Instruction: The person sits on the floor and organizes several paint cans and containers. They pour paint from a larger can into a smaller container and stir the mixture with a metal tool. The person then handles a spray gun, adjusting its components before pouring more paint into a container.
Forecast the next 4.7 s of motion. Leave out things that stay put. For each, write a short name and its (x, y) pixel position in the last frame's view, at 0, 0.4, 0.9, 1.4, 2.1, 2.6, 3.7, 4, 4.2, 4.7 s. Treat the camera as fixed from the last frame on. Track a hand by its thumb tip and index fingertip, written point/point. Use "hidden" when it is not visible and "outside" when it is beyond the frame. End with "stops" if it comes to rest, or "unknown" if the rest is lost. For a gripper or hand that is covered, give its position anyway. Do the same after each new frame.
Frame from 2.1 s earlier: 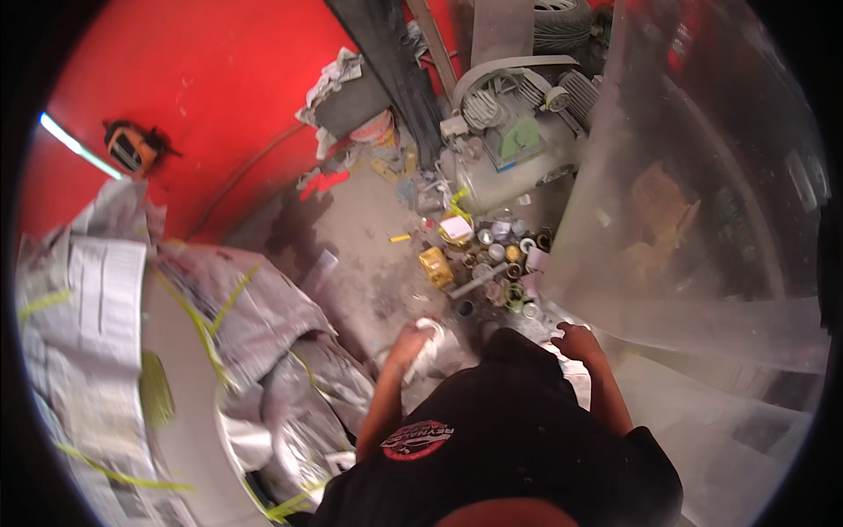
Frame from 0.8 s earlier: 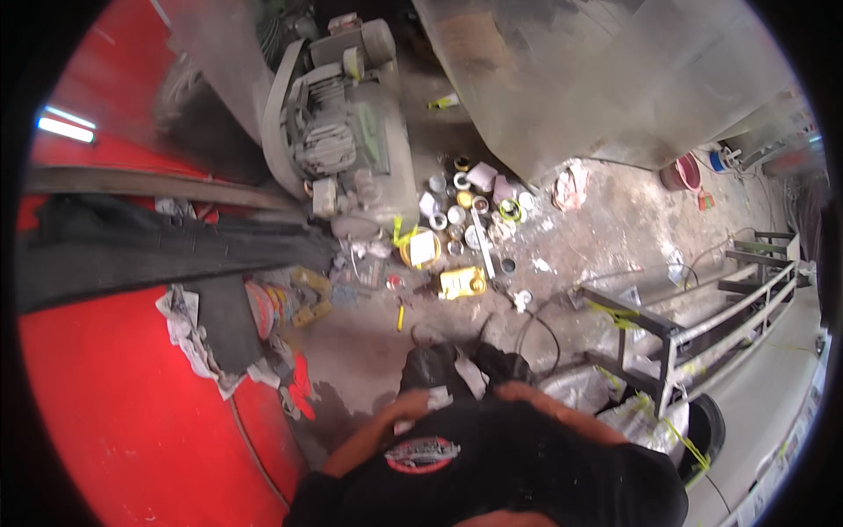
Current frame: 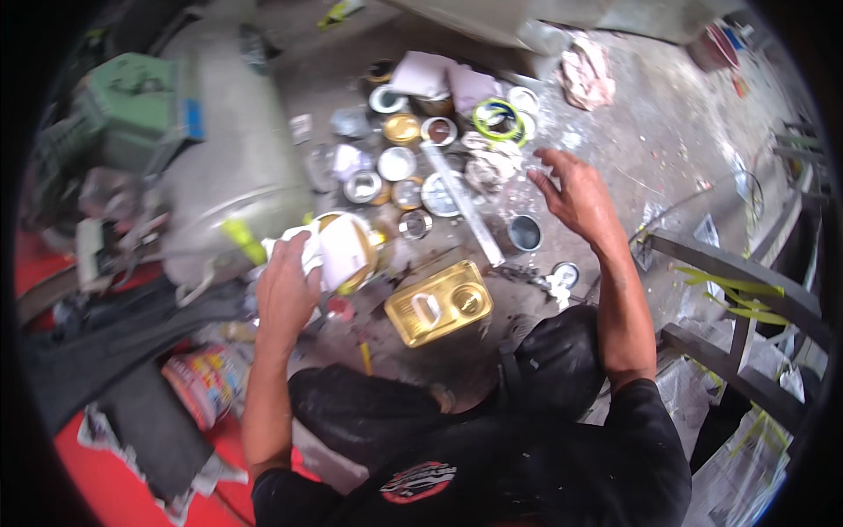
white cloth rag: (300, 248) (326, 250) stops
rectangular gold tin: (437, 303) (437, 303) (426, 277) (411, 286) stops
white face mask: hidden hidden hidden hidden (293, 298) (347, 248) (385, 279) stops
metal spray gun: (529, 277) (528, 278) (513, 268) (523, 278) stops
green masking tape rolls: (497, 120) (497, 120) (497, 120) (497, 120) (497, 120) (497, 120) (497, 120) (497, 120) (497, 120) (537, 125)
stained crumpled rag: (491, 166) (491, 166) (491, 166) (491, 166) (491, 166) (491, 166) (491, 166) (491, 166) (491, 166) (491, 146)
left hand: (309, 274)/(303, 236) (365, 305)/(344, 251) (438, 313)/(426, 248) (310, 313)/(303, 308) (288, 313)/(283, 307) (340, 257)/(317, 255) (318, 290)/(308, 240) (413, 291)/(411, 258) (466, 210)/(453, 183) (490, 175)/(473, 155)
right hand: (533, 175)/(540, 159) (534, 298)/(551, 265) (517, 279)/(522, 261) (555, 273)/(561, 252) (564, 285)/(569, 261) (548, 293)/(553, 262) (534, 299)/(541, 268) (532, 232)/(535, 209) (517, 169)/(510, 145) (533, 149)/(539, 140)

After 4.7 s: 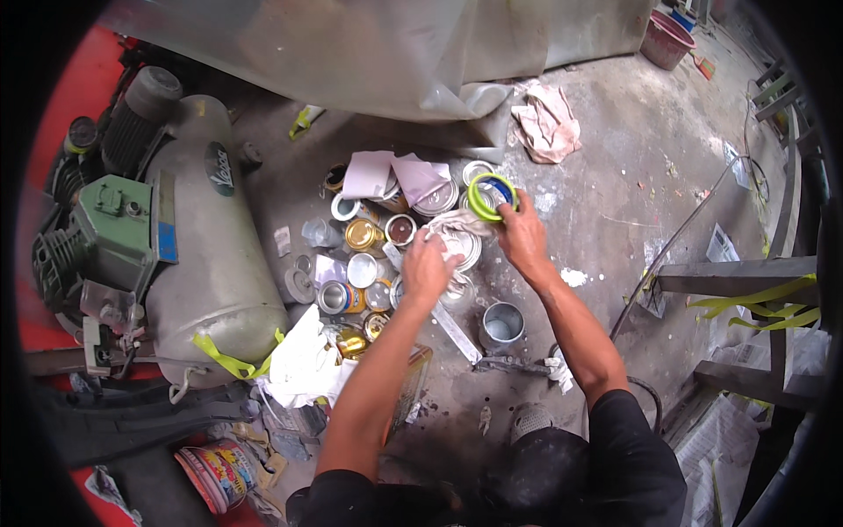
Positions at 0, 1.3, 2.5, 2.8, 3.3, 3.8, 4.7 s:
green masking tape rolls: (491, 196) (559, 259) (436, 252) (283, 373) (292, 372) stops
stained crumpled rag: (454, 231) (445, 380) stops
creased lilac paper sheet: (420, 178) (420, 178) (420, 178) (420, 178) (420, 178) (420, 178) (398, 218)
left hand: (459, 263)/(438, 244) (440, 439)/(445, 404) (432, 447)/(396, 388) (444, 512)/(455, 464) outside/(410, 483) (397, 476)/(386, 432) (344, 397)/(295, 368)
right hand: (498, 223)/(502, 211) (549, 280)/(560, 266) (448, 282)/(454, 265) (323, 383)/(302, 368) (330, 372)/(309, 330) (482, 239)/(496, 216) (424, 244)/(426, 231)

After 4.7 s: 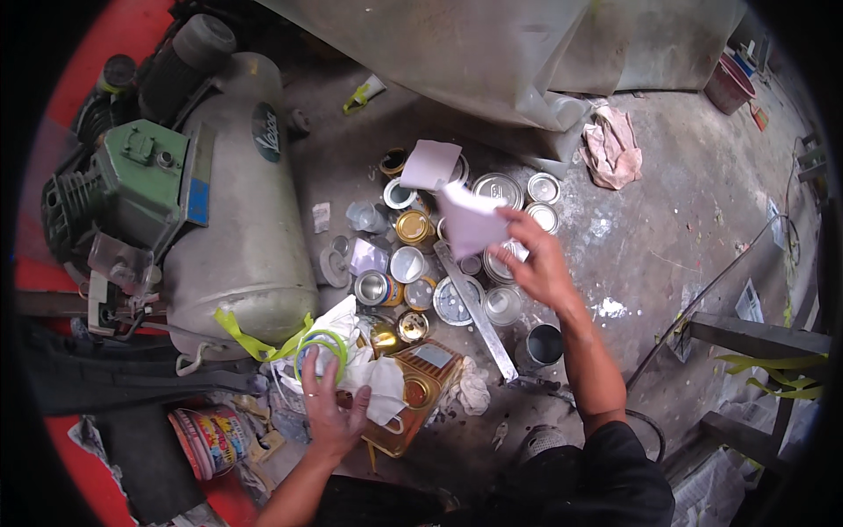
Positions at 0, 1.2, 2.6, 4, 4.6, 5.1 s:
creased lilac paper sheet: (472, 219) (366, 345) (449, 282) (443, 280) (420, 256) (368, 350)
large labelled paint can: (497, 195) (521, 167) (598, 319) stops
large silver can lid: (497, 192) (543, 154) (605, 316) (618, 324) (653, 319) (523, 262)
left hand: (374, 395)/(328, 358) (379, 377)/(345, 357) (431, 280)/(439, 276) (421, 277)/(418, 275) (392, 264)/(398, 260) (329, 378)/(340, 366)
right hand: (491, 251)/(496, 237) (521, 183)/(565, 124) (592, 342)/(606, 295) (601, 337)/(629, 303) (677, 313)/(658, 288) (550, 236)/(534, 239)

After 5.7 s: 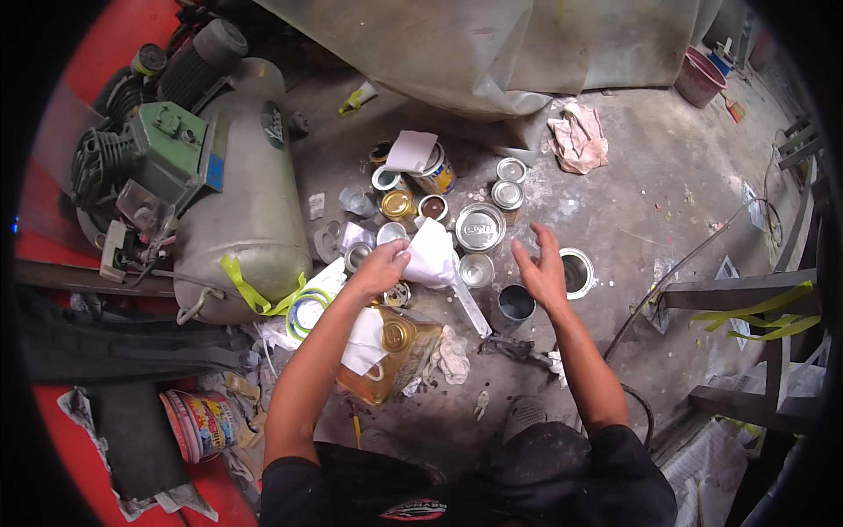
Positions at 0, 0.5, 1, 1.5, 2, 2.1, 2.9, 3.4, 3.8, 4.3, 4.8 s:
small yellow and blue can: (507, 200) (507, 200) (507, 200) (504, 192) (559, 231) (565, 258) (549, 358) (555, 374) (558, 361) (610, 311) (610, 306)
small silver can lid: (507, 194) (507, 194) (507, 194) (539, 206) (579, 224) (577, 257) (610, 332) (561, 317) stops
left hand: (406, 257)/(411, 253) (423, 257)/(407, 246) (423, 263)/(398, 238) (531, 391)/(528, 370) (545, 311)/(522, 264) (565, 304)/(538, 240) (558, 377)/(546, 324) (567, 395)/(551, 344) (575, 385)/(550, 331) (553, 347)/(517, 318) (538, 326)/(489, 301)
right hand: (514, 245)/(534, 223) (592, 325)/(612, 302) (560, 311)/(568, 300) (511, 212)/(491, 192) (566, 250)/(569, 202) (569, 284)/(572, 229) (612, 332)/(615, 308) (595, 343)/(600, 330) (556, 389)/(562, 343) (596, 323)/(622, 301) (602, 322)/(629, 292)

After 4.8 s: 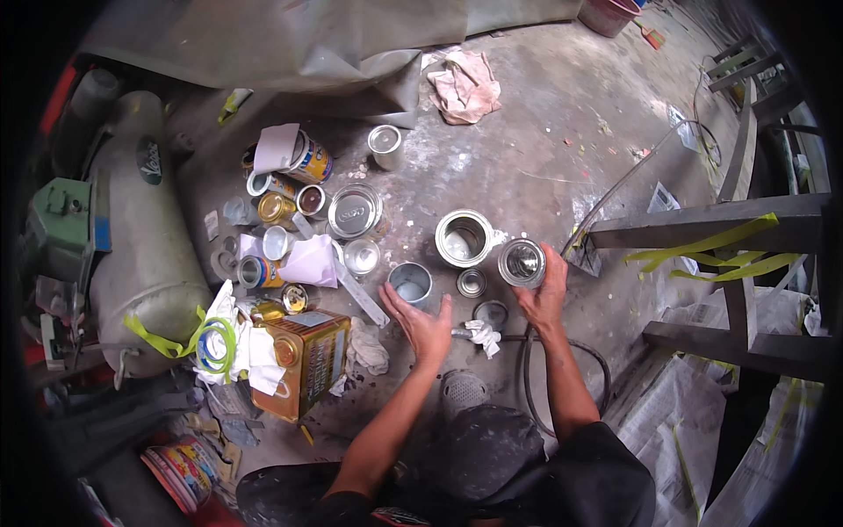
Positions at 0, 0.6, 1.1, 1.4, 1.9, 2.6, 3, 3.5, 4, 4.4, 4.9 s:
small yellow and blue can: (522, 263) (523, 230) (521, 225) (520, 225) (524, 217) (524, 213) (517, 218) (524, 231) (514, 222) stops
right hand: (518, 281)/(542, 243) (533, 255)/(532, 211) (541, 245)/(527, 207) (538, 241)/(523, 207) (542, 234)/(524, 202) (542, 228)/(523, 198) (529, 240)/(531, 197) (523, 255)/(538, 213) (526, 238)/(518, 202) (530, 234)/(512, 206) (522, 242)/(524, 202)

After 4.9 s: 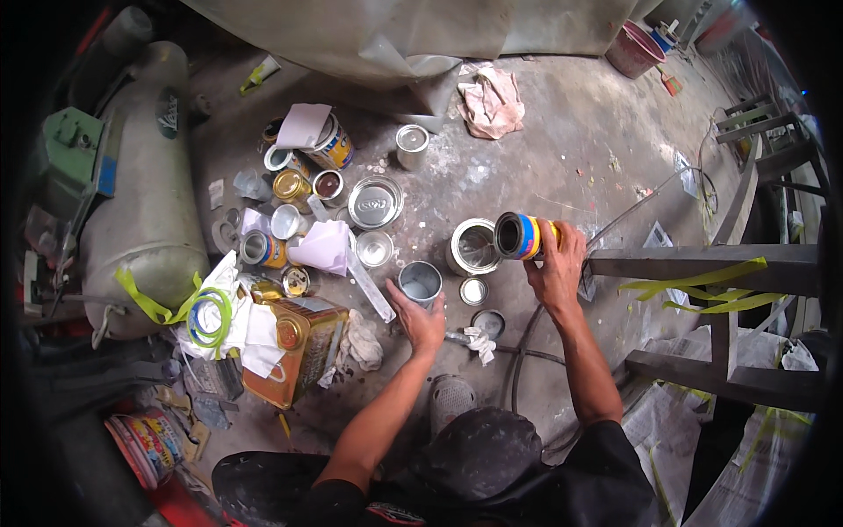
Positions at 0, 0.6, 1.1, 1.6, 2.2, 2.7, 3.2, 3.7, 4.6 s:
creased lilac paper sheet: (321, 248) (321, 248) (321, 248) (321, 248) (321, 248) (321, 248) (321, 248) (337, 240) (330, 222)
small yellow and blue can: (528, 237) (535, 304) (538, 316) (502, 319) (541, 305) (449, 166) (434, 182) stops
small silver can lid: (472, 291) (472, 288) (496, 315) (507, 318) (544, 303) (449, 159) (437, 172) stops
flat metal stirring stick: (365, 282) (365, 282) (365, 282) (365, 282) (365, 282) (365, 282) (365, 282) (364, 266) (514, 264)
left hand: (444, 297)/(391, 281) (486, 303)/(464, 287) (512, 329)/(490, 304) (512, 346)/(510, 309) (547, 336)/(548, 297) (368, 308)/(358, 302) (286, 314)/(284, 298) (324, 258)/(317, 232) (311, 245)/(316, 233)
right hand: (532, 258)/(542, 221) (516, 309)/(550, 288) (518, 328)/(555, 311) (483, 338)/(516, 307) (517, 318)/(547, 295) (448, 197)/(454, 152) (490, 184)/(489, 159) (373, 290)/(376, 265) (541, 255)/(575, 261)

